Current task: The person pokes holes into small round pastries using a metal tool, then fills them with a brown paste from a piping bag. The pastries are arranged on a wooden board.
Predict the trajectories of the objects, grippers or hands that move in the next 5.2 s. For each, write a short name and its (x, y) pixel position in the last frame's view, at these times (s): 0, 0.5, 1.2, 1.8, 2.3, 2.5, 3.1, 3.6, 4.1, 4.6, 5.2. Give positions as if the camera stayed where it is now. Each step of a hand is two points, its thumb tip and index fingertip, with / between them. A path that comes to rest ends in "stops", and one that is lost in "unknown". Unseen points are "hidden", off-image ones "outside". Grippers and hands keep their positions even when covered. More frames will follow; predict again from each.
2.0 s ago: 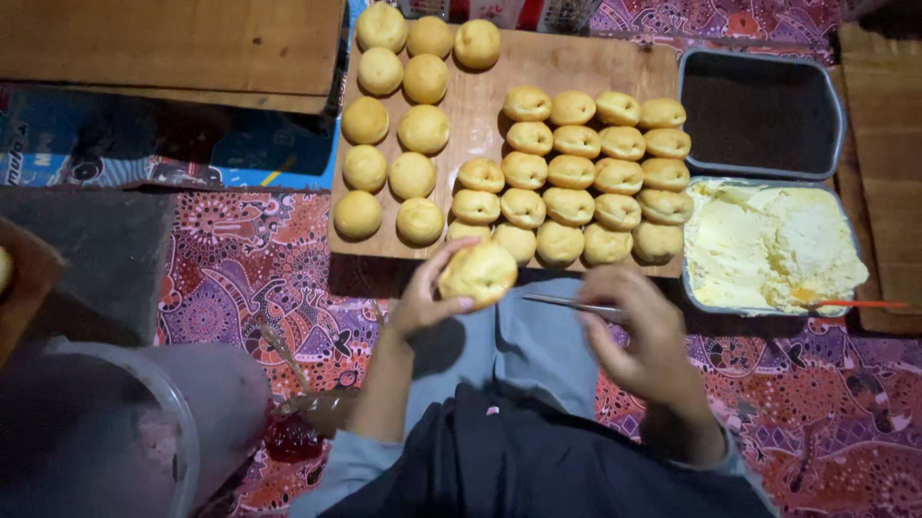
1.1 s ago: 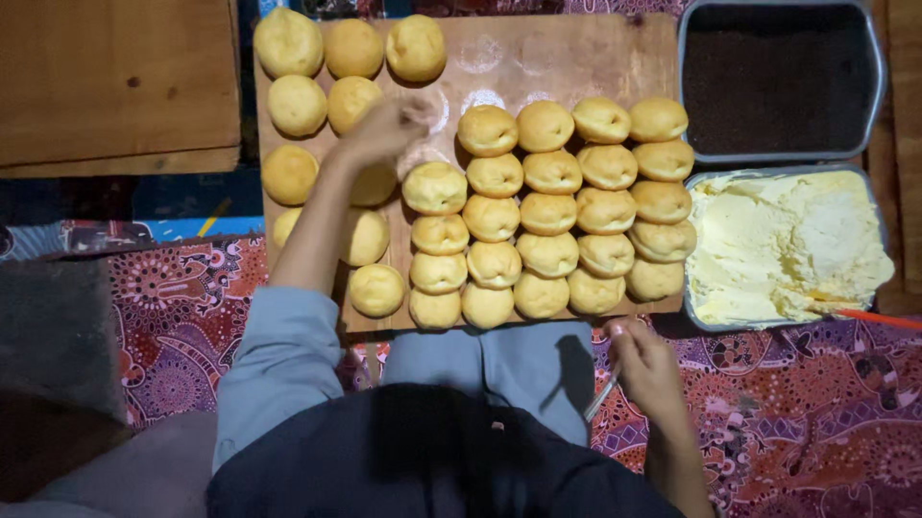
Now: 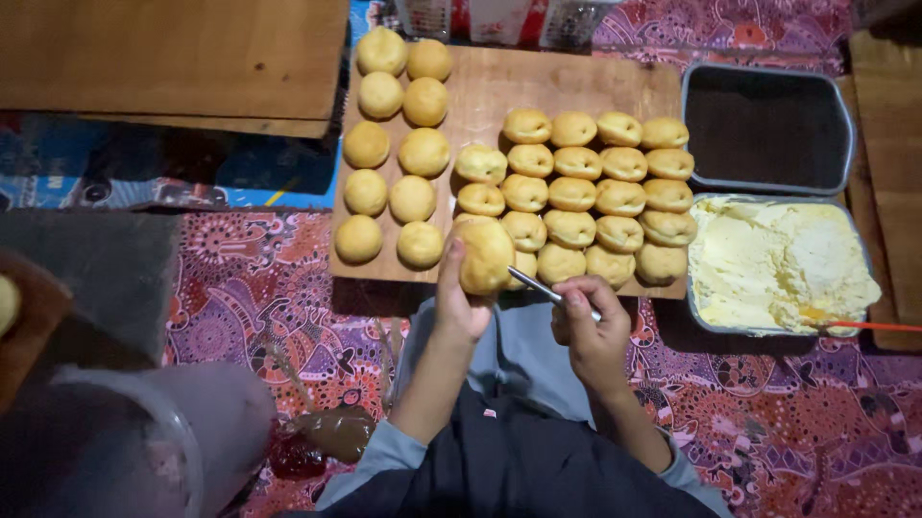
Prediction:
thin metal poking tool: (550, 294) (554, 350) (565, 382) (533, 375) (552, 351) (551, 369) (548, 379) (520, 371) (537, 353) (516, 368) (600, 302)
round golden pastry: (481, 255) (510, 333) (496, 340) (503, 344) (474, 316) (470, 322) (488, 343) (483, 337) (485, 325) (492, 336) (487, 302)
left hand: (454, 242)/(467, 220) (522, 332)/(504, 287) (469, 312)/(498, 283) (503, 329)/(505, 289) (444, 299)/(462, 275) (437, 300)/(468, 278) (476, 323)/(489, 291) (482, 324)/(483, 291) (460, 308)/(478, 281) (469, 321)/(489, 290) (522, 344)/(459, 267)
right hand: (573, 296)/(561, 295) (562, 332)/(561, 340) (567, 390)/(582, 377) (523, 376)/(533, 363) (569, 349)/(571, 346) (568, 369)/(572, 364) (544, 375)/(550, 368) (518, 381)/(528, 370) (542, 349)/(549, 347) (522, 367)/(532, 363) (514, 283)/(519, 287)

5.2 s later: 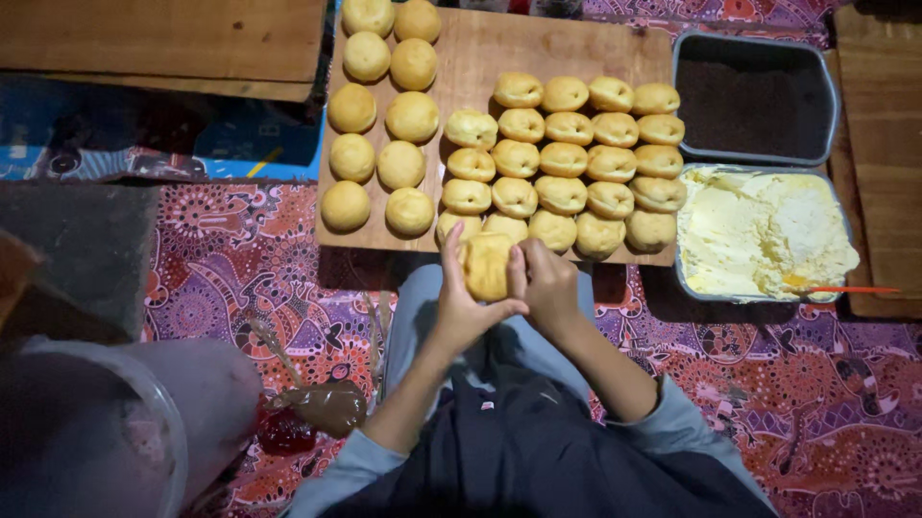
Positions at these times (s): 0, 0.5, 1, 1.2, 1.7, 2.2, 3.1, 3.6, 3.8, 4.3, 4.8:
thin metal poking tool: (600, 265) (648, 229) (593, 261) (524, 332) (483, 342) (476, 317) hidden hidden hidden (596, 269) (601, 310)
round golden pastry: (488, 266) (473, 124) (470, 108) stops
round golden pastry: (409, 211) (409, 211) (409, 211) (409, 211) (398, 269) (413, 310) (446, 318) (448, 309) (433, 293) (417, 239) (408, 236)
left hand: (523, 307)/(460, 231) (472, 131)/(476, 97) (436, 118)/(435, 110) (407, 203)/(379, 193) (381, 252)/(390, 240) (402, 297)/(408, 274) (444, 295)/(447, 286) (435, 281)/(437, 272) (455, 285)/(437, 262) (406, 253)/(427, 220) (415, 186)/(384, 154)
right hand: (514, 247)/(520, 252) (682, 216)/(671, 224) (595, 269)/(599, 260) (535, 306)/(544, 314) (493, 333)/(497, 333) (489, 307)/(484, 312) (477, 300)/(482, 310) (463, 274)/(468, 281) (454, 261)/(461, 270) (614, 245)/(612, 251) (619, 296)/(615, 307)

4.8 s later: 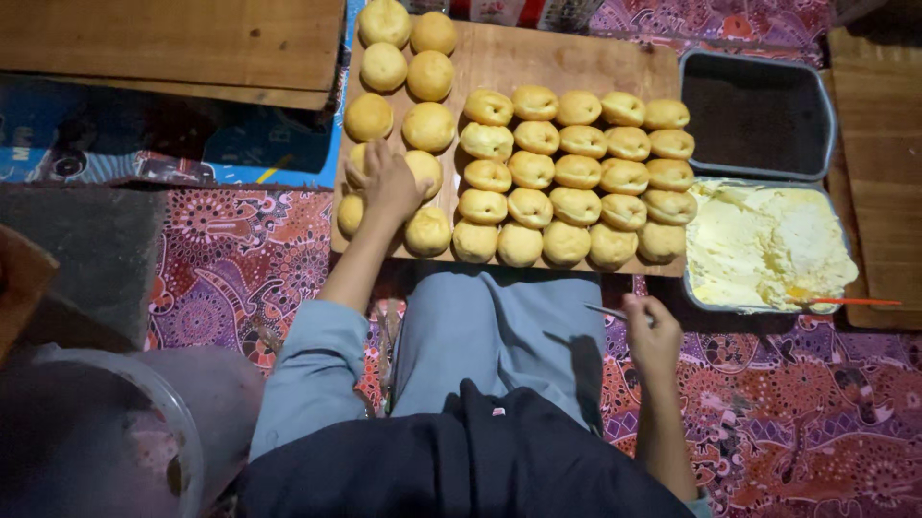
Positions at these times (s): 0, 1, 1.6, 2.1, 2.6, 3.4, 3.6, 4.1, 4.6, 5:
thin metal poking tool: (614, 312) (505, 316) (514, 296) (544, 289) (570, 282) (587, 296) (582, 296) (528, 272) (517, 308) (531, 309)
round golden pastry: (421, 174) (460, 287) (478, 298) (459, 279) (433, 207) stops
round golden pastry: (428, 127) (428, 127) (428, 127) (428, 127) (428, 127) (428, 127) (432, 132) (442, 215) (470, 280) (480, 302)
left hand: (430, 186)/(400, 154) (455, 273)/(445, 250) (483, 278)/(484, 262) (456, 260)/(455, 249) (441, 183)/(430, 186) (421, 119)/(408, 122) (436, 130)/(405, 104) (415, 190)/(428, 181) (456, 260)/(462, 236) (482, 278)/(484, 260)
right hand: (632, 298)/(628, 309) (523, 310)/(524, 318) (516, 276)/(517, 284) (490, 266)/(494, 279) (591, 263)/(584, 284) (604, 280)/(598, 300) (600, 280)/(594, 301) (538, 275)/(536, 266) (536, 300)/(535, 308) (543, 280)/(540, 299)

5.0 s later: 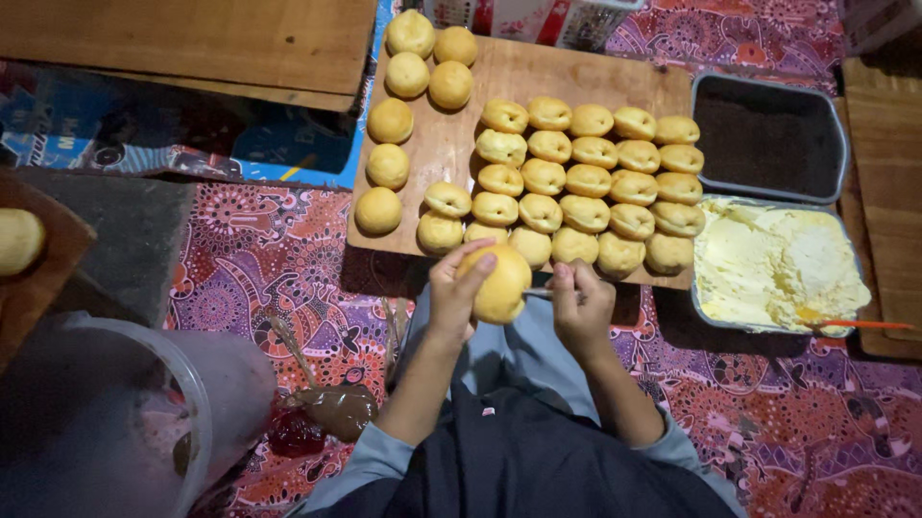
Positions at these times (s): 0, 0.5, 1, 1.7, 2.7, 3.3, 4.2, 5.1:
thin metal poking tool: (545, 292) hidden hidden (611, 225) (532, 209) hidden hidden (645, 217)
round golden pastry: (496, 283) (501, 290) (503, 276) (460, 173) hidden (453, 175) stops
round golden pastry: (449, 85) (449, 85) (449, 85) (449, 85) (452, 161) (485, 284) (493, 290) (463, 155)
left hand: (499, 260)/(500, 244) (493, 273)/(492, 258) (494, 254)/(493, 241) (451, 194)/(472, 167) (435, 144)/(443, 134) (496, 259)/(501, 249) (480, 260)/(487, 255) (446, 159)/(477, 145)
right hand: (557, 264)/(553, 284) (541, 266)/(538, 274) (526, 244)/(527, 256) (636, 205)/(628, 220) (544, 209)/(544, 210) (511, 263)/(518, 273) (503, 257)/(512, 273) (672, 200)/(662, 214)

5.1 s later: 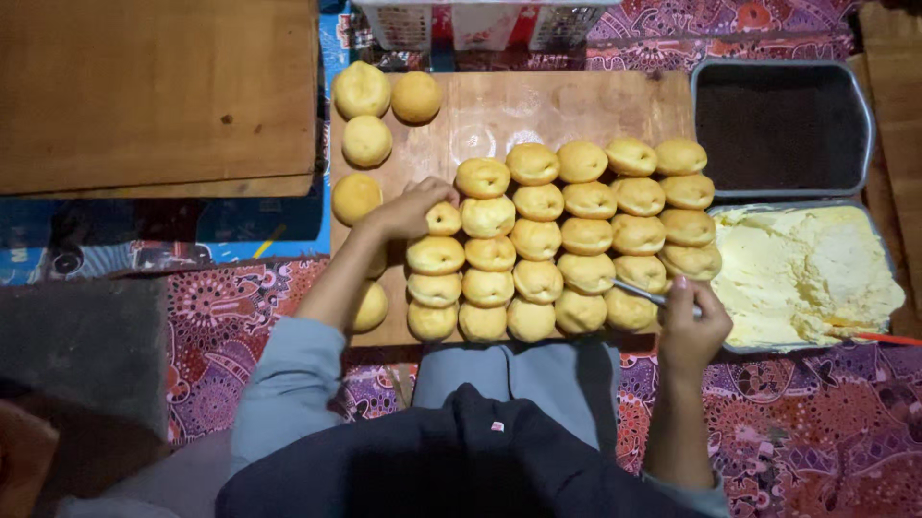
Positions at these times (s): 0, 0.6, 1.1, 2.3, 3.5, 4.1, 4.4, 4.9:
thin metal poking tool: (651, 296) (652, 291) (530, 321) hidden (677, 327) (474, 386) (449, 443) (469, 431)
round golden pastry: (415, 96) (423, 83) (453, 275) (484, 421) (423, 173) (419, 201) stops
round golden pastry: (367, 307) (367, 307) (367, 307) (367, 307) (367, 307) (395, 369) (398, 423) (434, 447)
left hand: (422, 226)/(454, 205) (435, 94)/(406, 55) (424, 247)/(437, 235) (477, 371)/(486, 357) (404, 177)/(410, 144) (387, 371)/(374, 348) (366, 414)/(384, 391) (425, 414)/(441, 400)
right hand: (681, 280)/(670, 293) (681, 277)/(669, 289) (545, 318)/(548, 314) (498, 377)/(508, 392) (701, 312)/(688, 324) (488, 388)/(489, 383) (461, 440)/(465, 437) (462, 407)/(464, 412)

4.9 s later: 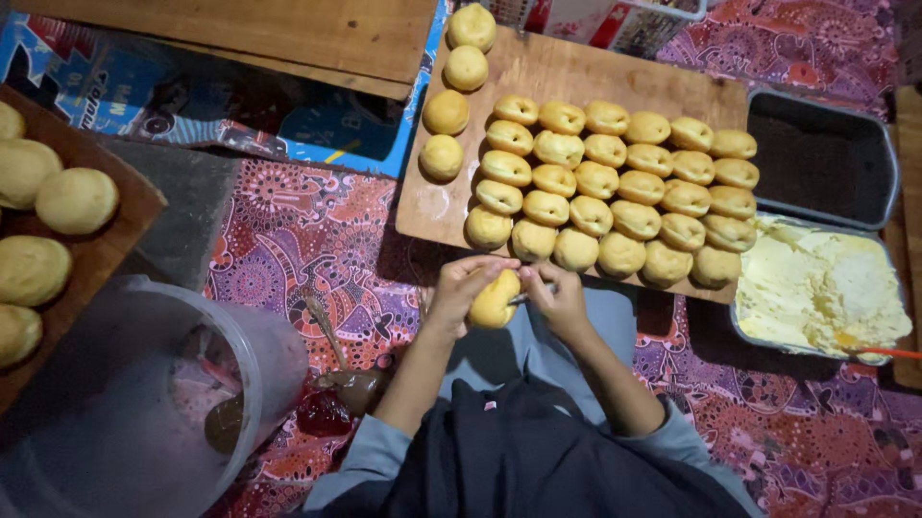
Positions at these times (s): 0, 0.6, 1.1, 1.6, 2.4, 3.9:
thin metal poking tool: (524, 296) (544, 269) (560, 245) (641, 293) (547, 254) (545, 286)
round golden pastry: (494, 298) (494, 290) (460, 215) (448, 207) stops
round golden pastry: (441, 157) (441, 157) (441, 157) (441, 157) (483, 241) (504, 292)
left hand: (495, 264)/(506, 263) (484, 263)/(488, 258) (456, 237)/(462, 195) (441, 157)/(424, 141) (481, 232)/(478, 206) (497, 262)/(507, 259)
right hand: (524, 271)/(523, 281) (504, 257)/(508, 267) (579, 222)/(579, 232) (664, 275)/(655, 290) (562, 249)/(561, 254) (525, 263)/(530, 273)

